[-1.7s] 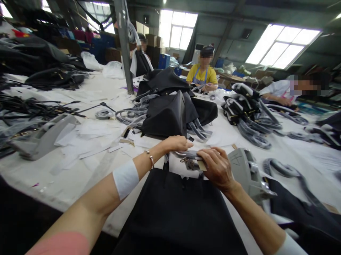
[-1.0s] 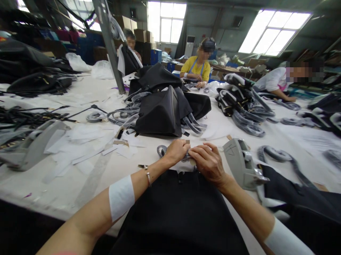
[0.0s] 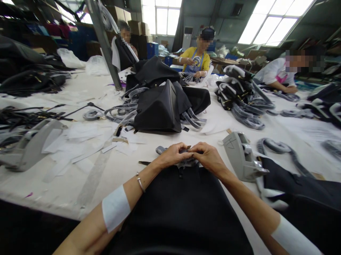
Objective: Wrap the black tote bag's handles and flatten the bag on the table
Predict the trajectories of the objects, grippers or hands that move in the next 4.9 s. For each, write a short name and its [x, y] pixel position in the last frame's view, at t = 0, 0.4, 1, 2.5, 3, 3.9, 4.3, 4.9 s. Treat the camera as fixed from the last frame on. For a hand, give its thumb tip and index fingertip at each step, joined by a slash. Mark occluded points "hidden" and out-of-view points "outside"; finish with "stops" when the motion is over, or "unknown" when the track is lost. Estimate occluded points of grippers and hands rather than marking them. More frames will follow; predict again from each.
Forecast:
black tote bag: [180, 209] [183, 209] [183, 213] [191, 205] [192, 207] [185, 209] [180, 207] [182, 209]
coiled plastic-wrapped strap: [186, 157] [189, 155] [189, 159] [195, 153] [198, 153] [193, 153] [194, 152] [196, 151]
left hand: [192, 155]/[190, 153] [194, 158]/[190, 154] [187, 165]/[189, 159] [205, 154]/[199, 145] [209, 156]/[201, 145] [201, 153]/[196, 143] [199, 153]/[196, 143] [196, 154]/[194, 142]
right hand: [191, 152]/[189, 153] [190, 157]/[191, 151] [192, 162]/[188, 164] [263, 158]/[262, 166] [258, 162]/[258, 165] [258, 172]/[265, 176] [252, 154]/[252, 158] [197, 153]/[204, 160]

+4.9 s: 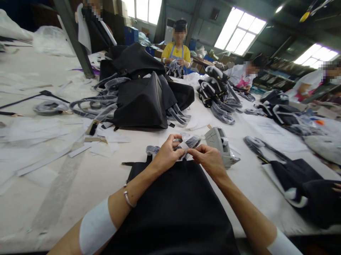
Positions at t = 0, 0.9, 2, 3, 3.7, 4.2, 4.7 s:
black tote bag: [173, 207] [175, 196] [187, 252] [174, 211] [182, 186] [184, 194] [180, 195]
coiled plastic-wrapped strap: [184, 147] [174, 130] [189, 199] [181, 130] stops
left hand: [185, 150]/[183, 138] [179, 128]/[180, 113] [175, 196]/[186, 156] [156, 151]/[158, 140] [146, 143]/[150, 146] [146, 175]/[144, 175] [138, 184]/[141, 185]
right hand: [186, 149]/[192, 155] [178, 128]/[177, 110] [209, 192]/[200, 189] [197, 176]/[197, 165] [204, 160]/[204, 155] [222, 186]/[207, 191] [224, 248]/[216, 223]

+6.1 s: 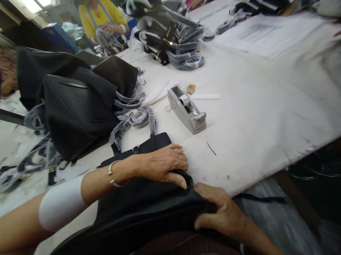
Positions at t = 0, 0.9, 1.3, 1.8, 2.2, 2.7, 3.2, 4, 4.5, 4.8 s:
black tote bag: [141, 198] [131, 203] [134, 203] [134, 200] [151, 195] [140, 200] [143, 202] [140, 207] [143, 212] [143, 190]
left hand: [189, 191]/[182, 181] [186, 161]/[182, 157] [170, 151]/[164, 145] [168, 164]/[164, 152] [175, 159]/[178, 142] [86, 212]/[99, 196] [92, 214]/[98, 211] [117, 203]/[118, 207] [110, 221]/[112, 230] [112, 193]/[111, 201]
right hand: [194, 228]/[188, 207] [169, 190]/[173, 158] [171, 172]/[180, 178] [170, 170]/[182, 178] [174, 169]/[185, 171] [176, 170]/[183, 164] [170, 168]/[178, 153] [141, 194]/[152, 185] [160, 171]/[167, 169] [160, 157]/[170, 149]

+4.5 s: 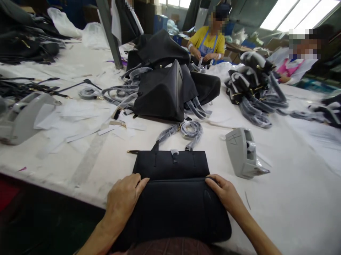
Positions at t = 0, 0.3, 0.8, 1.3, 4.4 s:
black tote bag: [173, 197] [180, 181] [176, 181] [186, 165] [182, 171]
left hand: [143, 180]/[137, 188] [157, 162]/[150, 166] [160, 161]/[162, 152] [168, 161]/[168, 145] [169, 168]/[178, 157]
right hand: [206, 180]/[205, 182] [211, 170]/[214, 169] [193, 175]/[202, 153] [164, 172]/[166, 154] [250, 240]/[226, 211]

